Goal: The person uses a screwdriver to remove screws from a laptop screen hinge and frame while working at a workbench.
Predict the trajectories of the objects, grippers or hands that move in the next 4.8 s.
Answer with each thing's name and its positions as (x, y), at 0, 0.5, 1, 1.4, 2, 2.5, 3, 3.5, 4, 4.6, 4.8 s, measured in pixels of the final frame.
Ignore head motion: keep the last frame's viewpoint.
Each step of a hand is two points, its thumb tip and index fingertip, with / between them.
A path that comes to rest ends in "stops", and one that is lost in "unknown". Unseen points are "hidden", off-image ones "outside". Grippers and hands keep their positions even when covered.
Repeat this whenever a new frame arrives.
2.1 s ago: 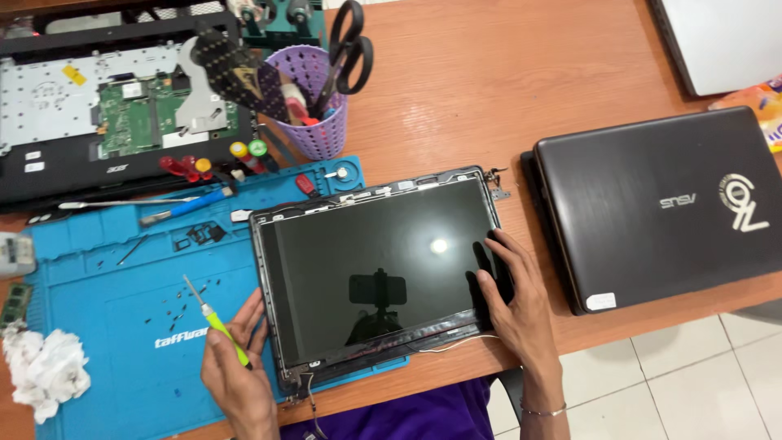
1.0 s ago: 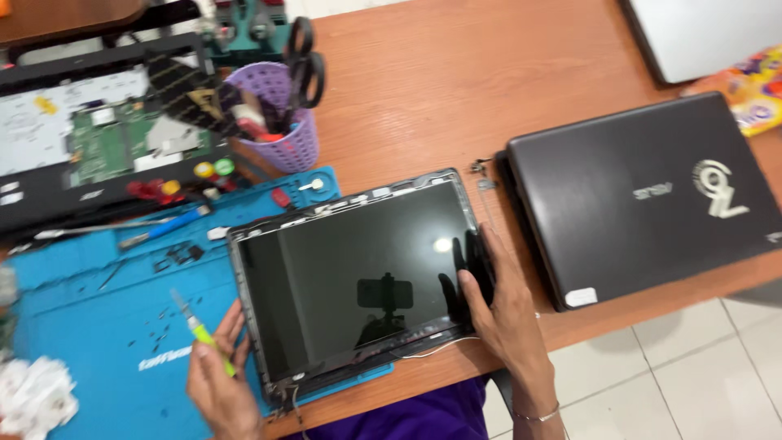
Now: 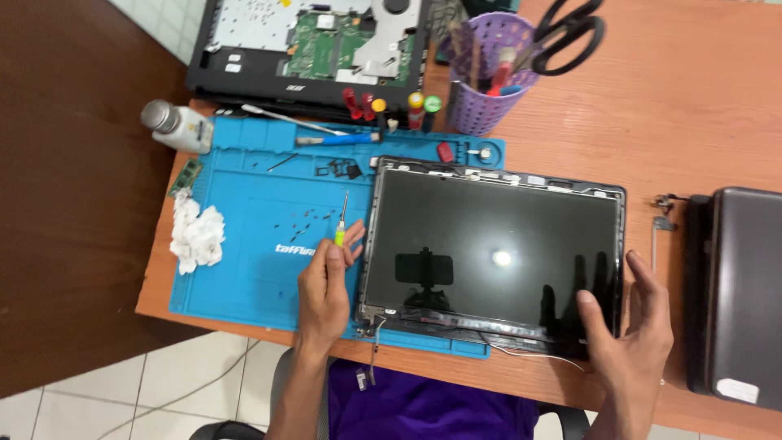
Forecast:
green-handled screwdriver: (341, 232) (353, 330) (362, 339) (368, 339) (346, 291) (369, 250) (367, 251) (360, 247) (344, 288) (361, 316) (362, 316)
laptop screen assembly: (492, 258) (499, 255) (500, 256) (500, 256) (496, 255) (489, 250) (491, 247) (497, 236) (504, 233) (495, 234) (495, 234)
left hand: (333, 244)/(353, 260) (371, 339)/(368, 323) (360, 335)/(370, 322) (365, 335)/(373, 326) (369, 285)/(363, 277) (374, 251)/(366, 242) (368, 247)/(363, 241) (365, 242)/(363, 229) (365, 289)/(367, 281) (369, 317)/(375, 303) (370, 316)/(375, 299)
right hand: (585, 294)/(635, 259) (395, 333)/(386, 309) (393, 327)/(386, 306) (394, 327)/(389, 306) (410, 336)/(394, 309) (591, 269)/(637, 243) (607, 257)/(645, 229) (591, 257)/(630, 226) (404, 315)/(396, 289) stops

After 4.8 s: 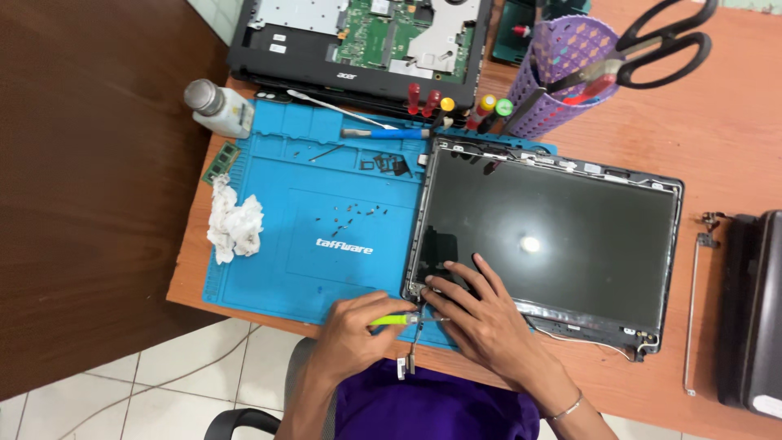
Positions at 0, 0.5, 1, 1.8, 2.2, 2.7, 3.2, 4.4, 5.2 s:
green-handled screwdriver: (395, 320) (324, 271) (305, 261) (338, 241) (395, 277) (405, 283) (405, 282) (385, 283) hidden
left hand: (403, 321)/(409, 304) (324, 275)/(323, 266) (307, 264)/(304, 253) (336, 248)/(334, 236) (379, 285)/(381, 272) (390, 291)/(393, 276) (388, 291)/(400, 277) (374, 299)/(382, 294) (404, 306)/(398, 299)
right hand: (441, 322)/(426, 293) (437, 315)/(423, 295) (436, 309)/(428, 298) (432, 306)/(428, 294) (440, 289)/(445, 266) (444, 286)/(443, 274) (442, 290)/(438, 280) (437, 312)/(425, 296) (433, 313)/(426, 300)

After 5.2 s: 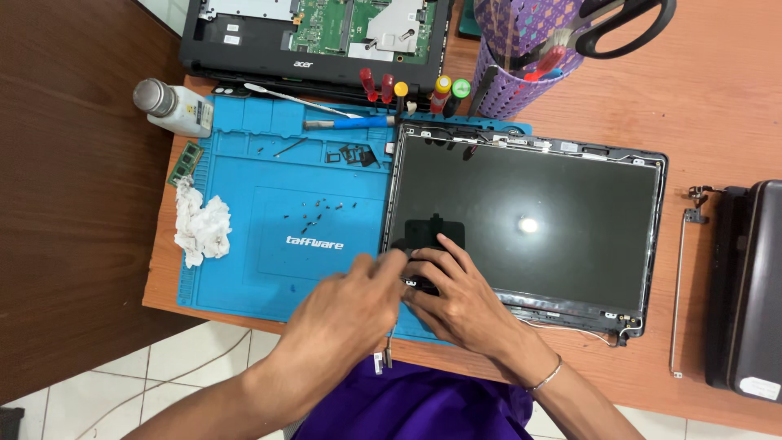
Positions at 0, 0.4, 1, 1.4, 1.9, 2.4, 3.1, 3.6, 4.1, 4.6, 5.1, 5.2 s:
green-handled screwdriver: hidden hidden hidden (350, 275) (299, 263) (281, 264) (242, 252) (276, 261) (297, 263) (307, 267) (315, 272) (313, 271)
left hand: (376, 301)/(369, 295) (374, 304)/(374, 293) (367, 307)/(363, 296) (340, 296)/(351, 278) (287, 272)/(281, 265) (271, 275)/(267, 264) (237, 263)/(234, 256) (270, 272)/(265, 260) (288, 275)/(282, 262) (296, 280)/(290, 266) (306, 281)/(302, 271) (303, 280)/(300, 270)
right hand: (412, 306)/(403, 293) (417, 310)/(409, 298) (411, 308)/(408, 296) (411, 302)/(402, 290) (390, 285)/(385, 253) (332, 257)/(332, 245) (334, 244)/(327, 234) (332, 255)/(323, 234) (354, 256)/(352, 243) (361, 255)/(366, 250) (373, 258)/(366, 248) (378, 255)/(370, 245)

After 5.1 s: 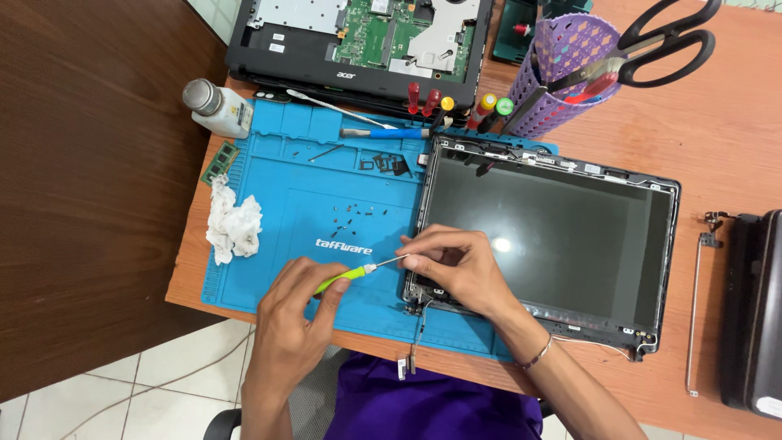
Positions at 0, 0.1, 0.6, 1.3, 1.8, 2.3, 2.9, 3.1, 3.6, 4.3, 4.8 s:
green-handled screwdriver: (354, 273) (353, 271) (360, 272) (391, 292) (400, 289) (404, 287) (396, 287) (403, 285) (412, 290) (418, 289) (399, 289)
left hand: (346, 280)/(341, 271) (344, 280)/(339, 270) (352, 282)/(349, 269) (389, 302)/(371, 302) (393, 296)/(378, 301) (397, 296)/(380, 300) (389, 299)/(370, 298) (396, 297)/(379, 293) (405, 304)/(390, 295) (408, 303)/(406, 289) (392, 298)/(375, 304)
right hand: (407, 262)/(400, 252) (413, 259)/(404, 249) (415, 259)/(406, 249) (447, 320)/(423, 300) (445, 316)/(420, 297) (445, 316)/(424, 299) (445, 296)/(440, 282) (446, 296)/(442, 278) (445, 298)/(444, 286) (451, 292)/(447, 284) (433, 310)/(427, 292)

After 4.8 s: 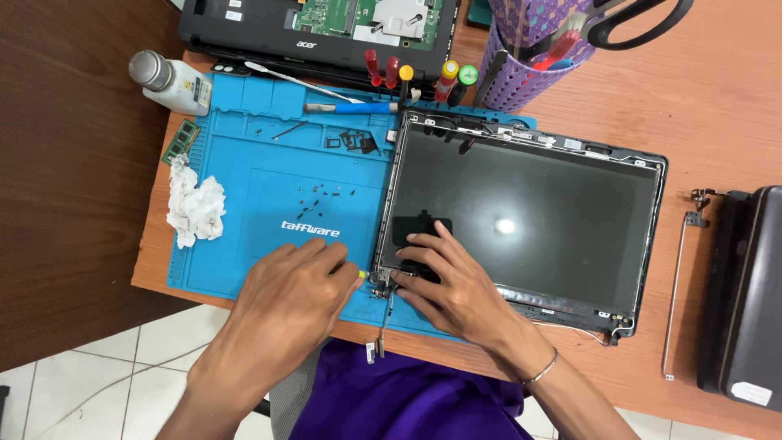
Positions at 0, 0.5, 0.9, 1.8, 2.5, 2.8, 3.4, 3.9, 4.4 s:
left hand: (353, 285)/(336, 291) (352, 282)/(346, 285) (341, 288)/(349, 280) (354, 296)/(356, 286) (364, 287)/(365, 279) (353, 293)/(356, 285) (363, 288)/(364, 281) (357, 293)/(357, 280) (357, 291)/(354, 284)

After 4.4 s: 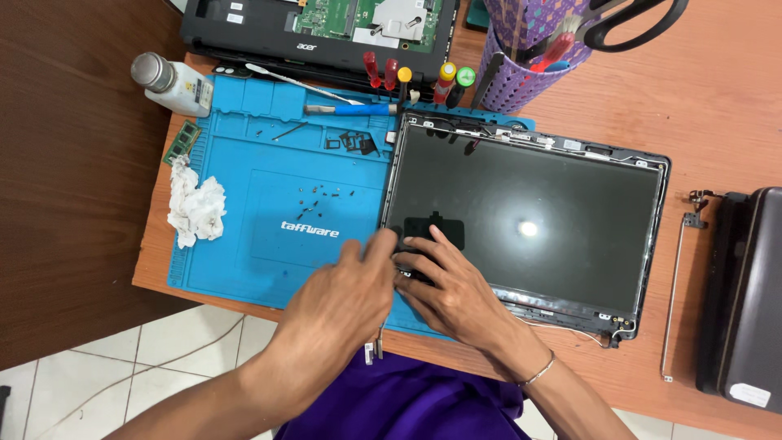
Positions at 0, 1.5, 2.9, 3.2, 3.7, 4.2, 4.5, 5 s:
left hand: (355, 291)/(352, 283) (342, 293)/(355, 274) (342, 299)/(355, 279) (348, 290)/(351, 283) (332, 295)/(343, 285) (329, 299)/(341, 287) (330, 299)/(342, 286) (333, 305)/(348, 288)

